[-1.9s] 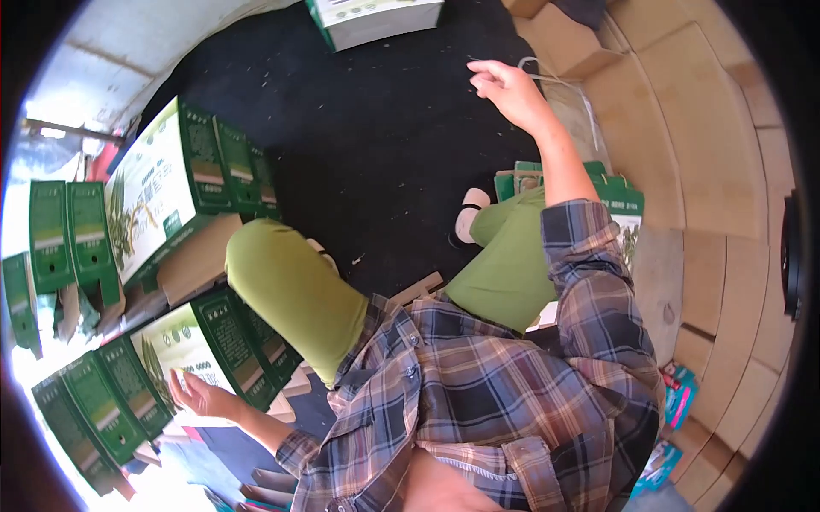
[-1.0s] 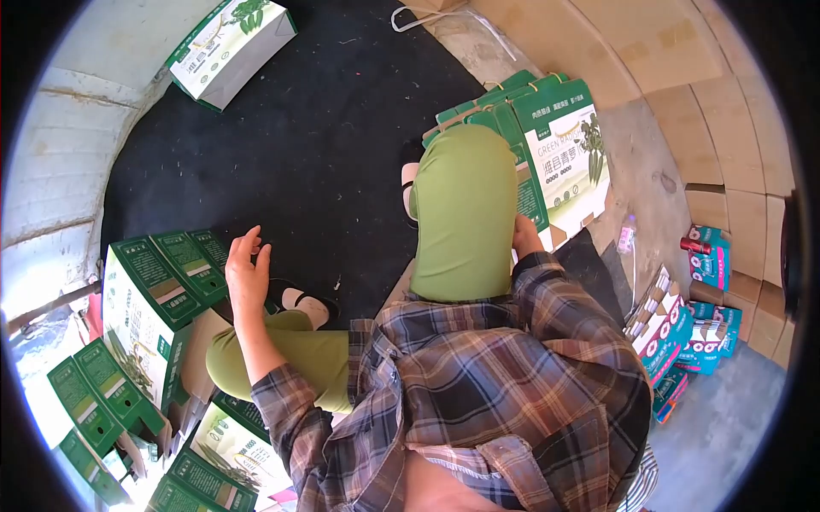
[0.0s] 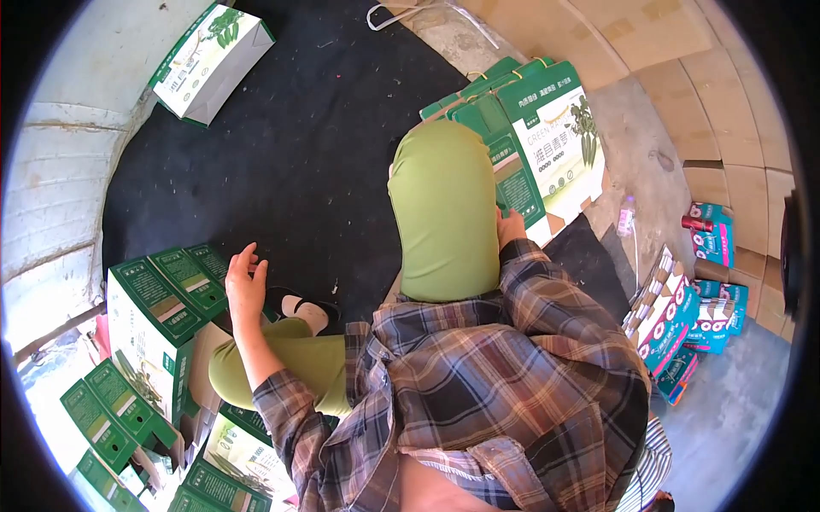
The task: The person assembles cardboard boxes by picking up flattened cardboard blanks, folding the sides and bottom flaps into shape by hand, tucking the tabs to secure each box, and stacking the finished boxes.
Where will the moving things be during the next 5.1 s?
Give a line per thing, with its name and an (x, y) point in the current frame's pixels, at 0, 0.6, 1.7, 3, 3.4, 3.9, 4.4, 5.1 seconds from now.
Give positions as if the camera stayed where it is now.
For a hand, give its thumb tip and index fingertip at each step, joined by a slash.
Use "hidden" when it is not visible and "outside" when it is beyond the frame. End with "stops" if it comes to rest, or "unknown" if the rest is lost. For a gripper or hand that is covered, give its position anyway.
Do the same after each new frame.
green and white printed cardboard box: (536, 154) (540, 147) (273, 28) (220, 220) (222, 213) (218, 225) (208, 231) (214, 233)
left hand: (262, 264)/(254, 244) (266, 264)/(255, 242) (187, 274)/(176, 260) (171, 289)/(166, 278) (185, 282)/(182, 276) (169, 291)/(167, 282) (160, 313)/(159, 301) (173, 283)/(134, 268)
right hand: (500, 205)/(491, 207) (558, 207)/(544, 205) outside (318, 50)/(320, 40) (277, 80)/(304, 35) (300, 94)/(280, 54) (291, 119)/(261, 92) (295, 126)/(270, 97)

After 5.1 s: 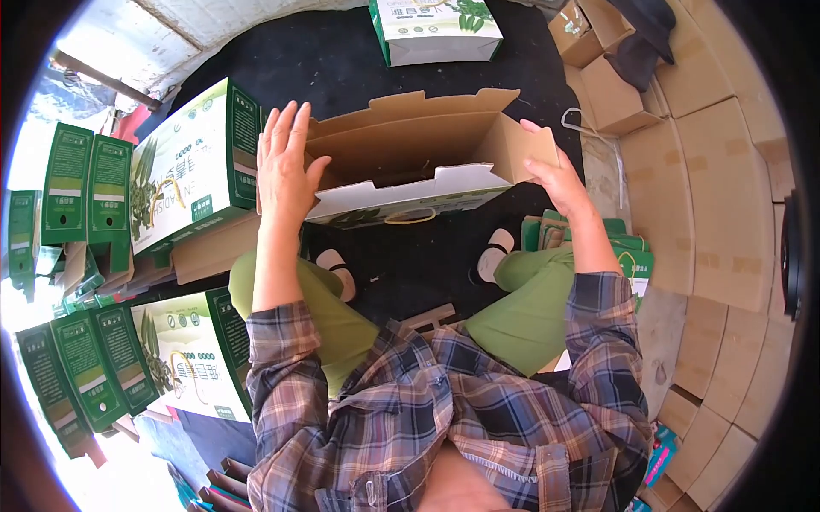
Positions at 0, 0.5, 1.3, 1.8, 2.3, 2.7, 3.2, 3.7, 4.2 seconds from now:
green and white printed cardboard box: (407, 164) (411, 174) (400, 176) (406, 170) (406, 168) (406, 170) (411, 198) (413, 169) (406, 159)
left hand: (320, 157)/(309, 107) (352, 200)/(333, 167) (260, 172)/(240, 152) (346, 189)/(323, 150) (375, 209)/(364, 173) (376, 212)/(366, 181) (287, 167)/(293, 168) (285, 174)/(297, 164) (304, 185)/(315, 185)
right hand: (528, 162)/(522, 124) (530, 167)/(528, 125) (496, 188)/(491, 163) (496, 163)/(490, 149) (477, 197)/(469, 153) (478, 200)/(472, 167) (517, 144)/(506, 159) (535, 134)/(509, 144) (508, 171)/(502, 167)

